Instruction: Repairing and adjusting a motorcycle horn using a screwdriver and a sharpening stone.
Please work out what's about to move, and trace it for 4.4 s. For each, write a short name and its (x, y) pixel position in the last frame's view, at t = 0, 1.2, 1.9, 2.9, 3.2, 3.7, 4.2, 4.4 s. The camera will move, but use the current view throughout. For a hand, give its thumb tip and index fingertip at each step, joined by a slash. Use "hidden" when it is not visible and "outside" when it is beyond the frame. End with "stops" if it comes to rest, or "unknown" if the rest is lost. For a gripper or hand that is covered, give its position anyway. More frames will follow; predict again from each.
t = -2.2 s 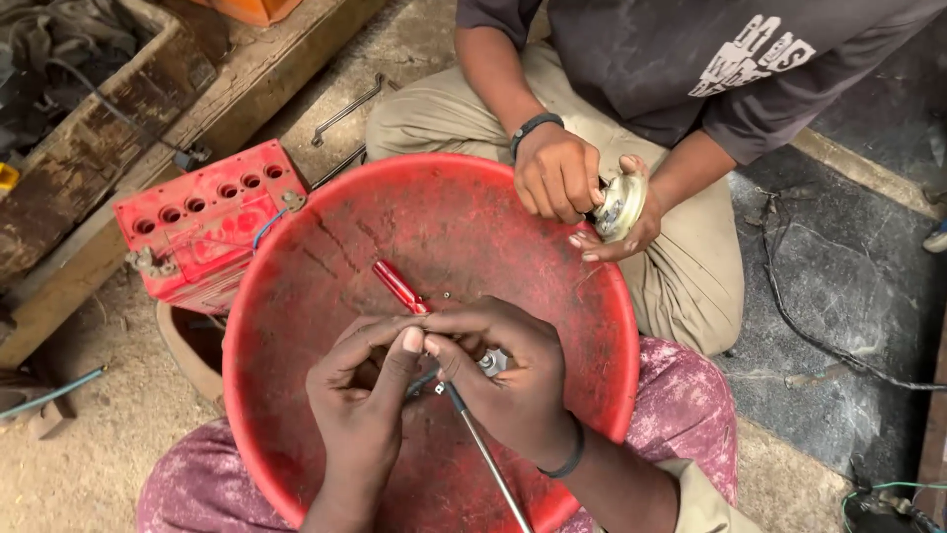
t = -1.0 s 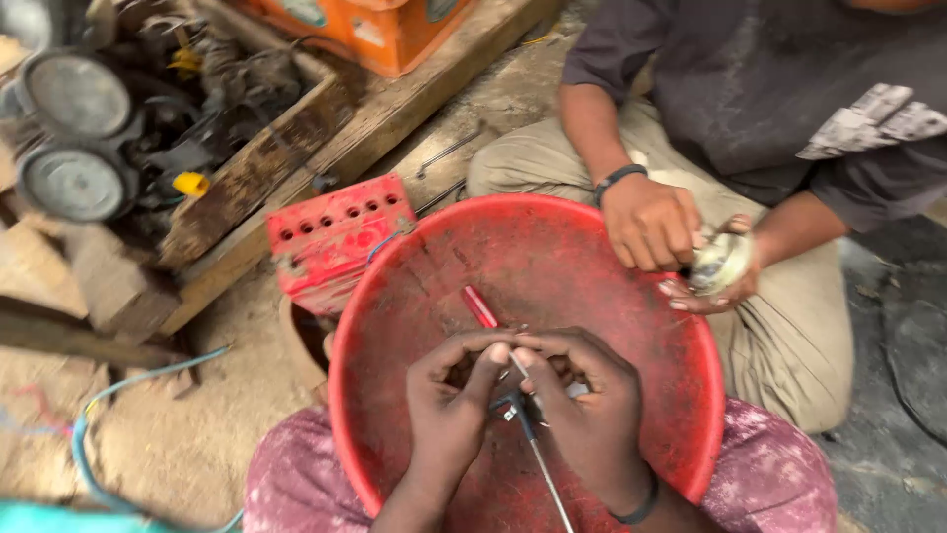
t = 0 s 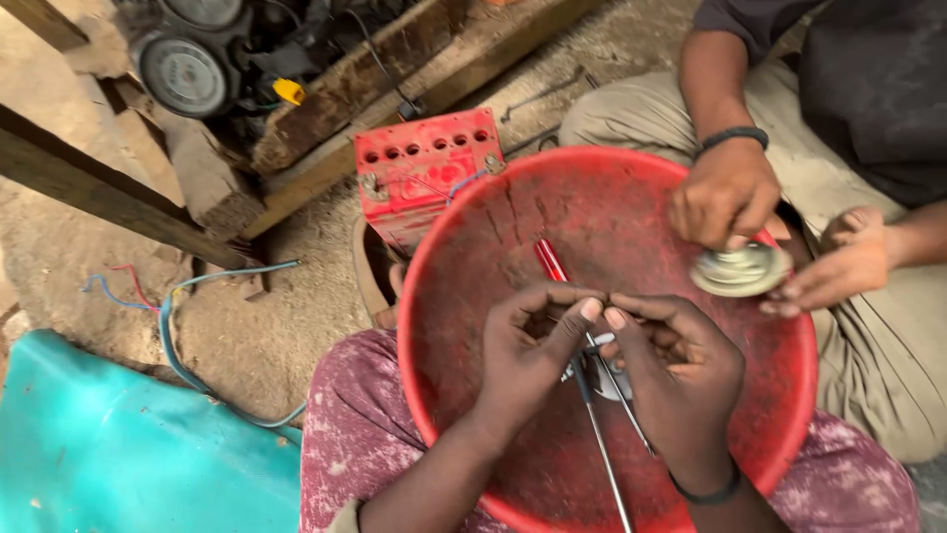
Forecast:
small dark metal contact strip: hidden hidden (595, 299) (600, 298) (597, 296) (600, 301) (624, 312) (687, 300)
right hand: (617, 316)/(620, 299) (611, 318)/(613, 303) (599, 318)/(604, 296) (608, 317)/(614, 295) (607, 317)/(612, 297) (621, 310)/(611, 304) (646, 320)/(643, 308) (708, 307)/(707, 299)

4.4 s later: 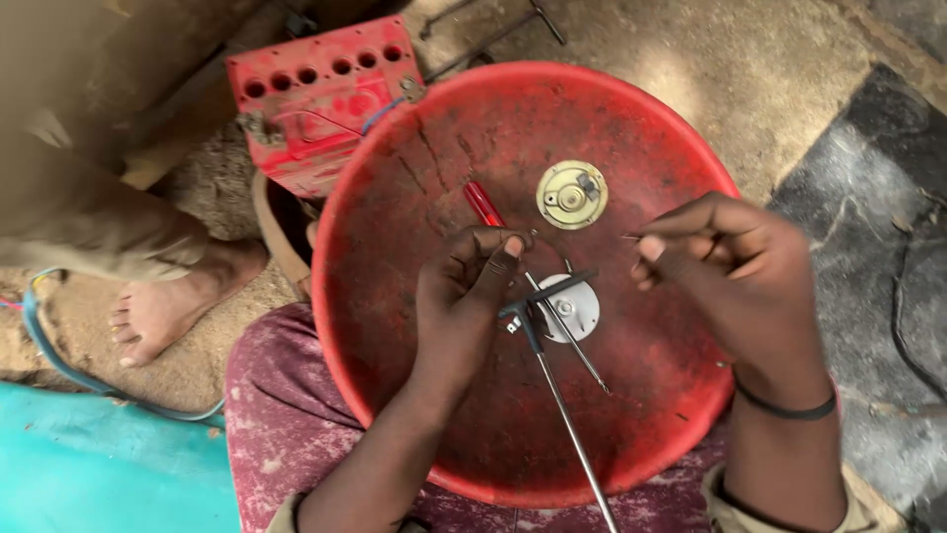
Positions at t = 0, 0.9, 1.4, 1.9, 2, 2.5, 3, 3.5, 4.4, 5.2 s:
T-handle socket wrench: (562, 407) (565, 419) (520, 433) (505, 434) stops
bent silver metal bracket: (513, 324) (513, 324) (513, 324) (537, 299) (537, 298) (539, 297) (540, 278) (542, 265) (543, 264) (518, 237)
small dark metal contact strip: (632, 238) hidden hidden hidden hidden hidden (599, 244) hidden hidden (587, 238)
left hand: (513, 245)/(523, 242) (534, 298)/(533, 280) (528, 344)/(516, 339) (519, 302)/(514, 292) (523, 309)/(511, 295) (530, 316)/(516, 302) (537, 294)/(544, 288) (539, 303)/(548, 298) (550, 311)/(548, 307) (525, 274)/(528, 267)
right hand: (655, 244)/(653, 235) (593, 271)/(593, 268) (590, 315)/(588, 314) (589, 326)/(585, 326) (585, 325)/(584, 325) (581, 296)/(580, 291) (586, 245)/(579, 235) (579, 255)/(581, 256) (592, 254)/(585, 256) (614, 238)/(586, 236)

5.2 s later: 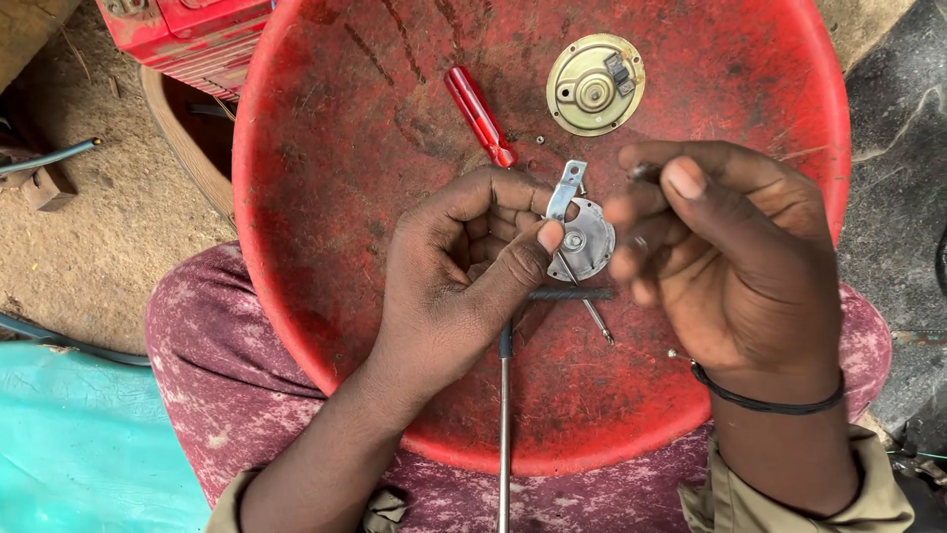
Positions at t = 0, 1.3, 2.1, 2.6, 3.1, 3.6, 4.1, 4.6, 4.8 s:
bent silver metal bracket: (565, 191) (568, 231) (583, 238) (581, 240) (564, 224) (567, 219) (570, 212) (575, 203) (575, 203)
small dark metal contact strip: (645, 173) (615, 197) hidden hidden (615, 189) (599, 209) (593, 207) (577, 224) (578, 216)
left hand: (553, 232)/(556, 219) (571, 270)/(570, 239) (570, 273)/(568, 234) (550, 255)/(554, 223) (545, 249)/(545, 213) (550, 256)/(550, 230) (535, 253)/(530, 205) (563, 243)/(566, 222) (557, 237)/(566, 219)
right hand: (692, 176)/(643, 170) (652, 212)/(624, 177) (631, 230)/(630, 185) (633, 230)/(629, 188) (646, 215)/(639, 181) (625, 224)/(624, 188) (619, 226)/(611, 194) (600, 242)/(599, 212) (597, 240)/(600, 215)

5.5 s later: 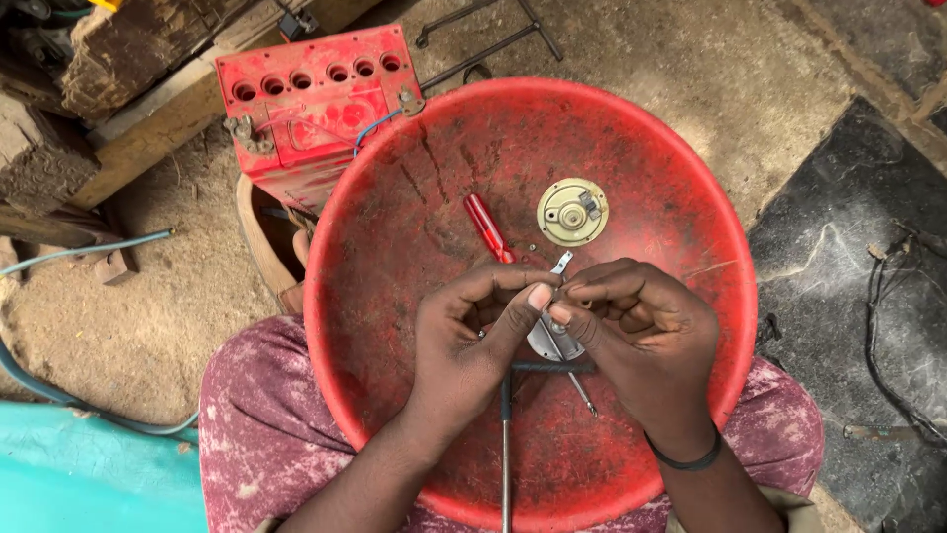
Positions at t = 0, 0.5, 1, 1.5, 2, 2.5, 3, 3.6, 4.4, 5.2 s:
red-handled screwdriver: (509, 261) (509, 261) (509, 261) (512, 304) (530, 297) (819, 170) (739, 187) (729, 193) (712, 204) (712, 204)
T-handle socket wrench: (506, 452) (506, 452) (506, 452) (503, 441) (579, 451) (771, 335) (726, 189) hidden hidden hidden
small dark metal contact strip: (558, 293) hidden hidden hidden hidden hidden hidden hidden (551, 270) (565, 253)
small copper-colored strip: hidden (500, 262) (479, 256) (453, 243) (416, 232) (428, 239) (466, 249) (496, 266) hidden hidden
left hand: (542, 294)/(552, 281) (486, 254)/(491, 265) (453, 249)/(472, 263) (425, 239)/(447, 250) (388, 233)/(408, 254) (394, 237)/(411, 255) (432, 246)/(447, 258) (467, 255)/(478, 270) (424, 324)/(409, 290) unknown
right hand: (563, 309)/(575, 290) (586, 275)/(578, 276) (555, 322)/(540, 311) (508, 374)/(532, 370) (514, 383)/(536, 381) (754, 229)/(759, 243) (722, 210)/(724, 220) (729, 189)/(727, 186) (563, 293)/(551, 284) (576, 271)/(564, 261)

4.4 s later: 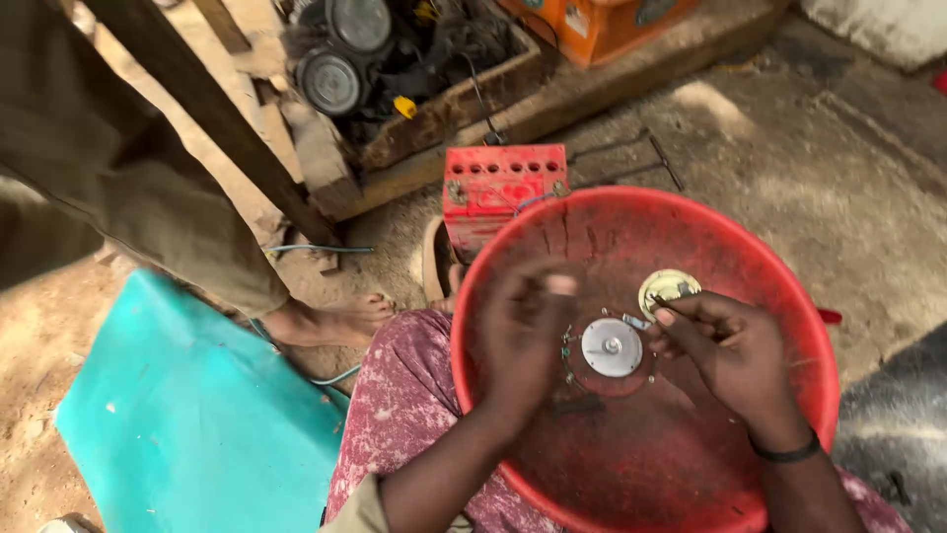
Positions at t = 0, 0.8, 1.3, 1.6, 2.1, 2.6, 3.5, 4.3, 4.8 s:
gray sharpening stone: hidden hidden (633, 332) (632, 314) (648, 336) (654, 330) (653, 336) (638, 352) (631, 349)
small dark metal contact strip: (658, 302) (672, 291) (706, 283) (721, 305) hidden hidden (735, 301) (698, 322) (680, 330)
right hand: (665, 320)/(656, 315) (679, 306)/(670, 299) (719, 306)/(703, 284) (725, 321)/(709, 304) (668, 390)/(677, 369) (771, 324)/(748, 312) (748, 314)/(728, 308) (728, 305)/(725, 330) (689, 329)/(693, 363)

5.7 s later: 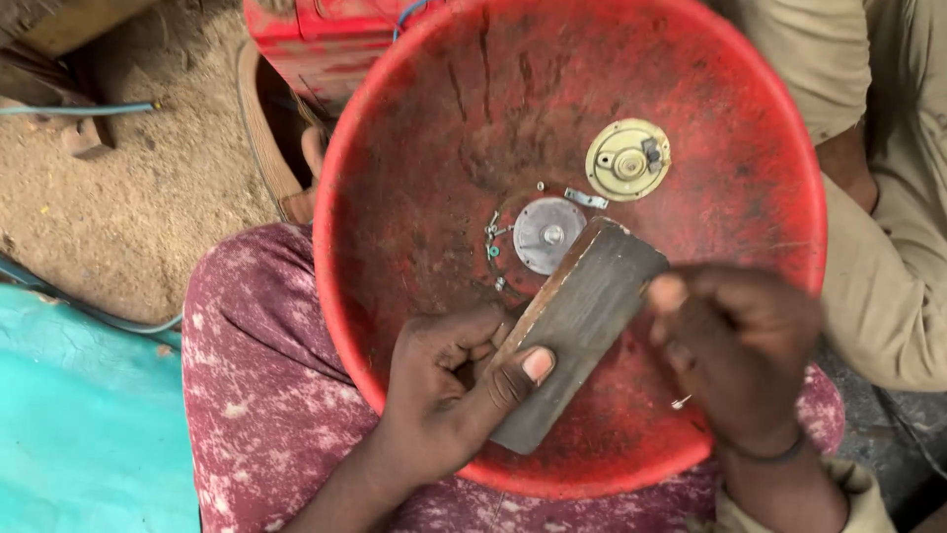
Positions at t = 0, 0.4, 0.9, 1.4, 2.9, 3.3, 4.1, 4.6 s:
gray sharpening stone: (577, 332) (563, 324) (571, 320) (564, 322) (572, 323) (569, 339) (560, 323) (569, 327)
small dark metal contact strip: hidden hidden hidden hidden (626, 304) (615, 327) (587, 383) (595, 400)
left hand: (541, 357)/(506, 384) (533, 352)/(504, 377) (528, 350)/(497, 378) (526, 347)/(502, 375) (525, 353)/(497, 382) (527, 357)/(490, 386) (507, 350)/(495, 380) (518, 369)/(500, 389)
right hand: (647, 298)/(637, 322) (643, 305)/(636, 332) (617, 335)/(612, 348) (601, 354)/(604, 383) (622, 337)/(624, 362) (600, 359)/(607, 395) (611, 397)/(605, 372) (617, 404)/(612, 398)

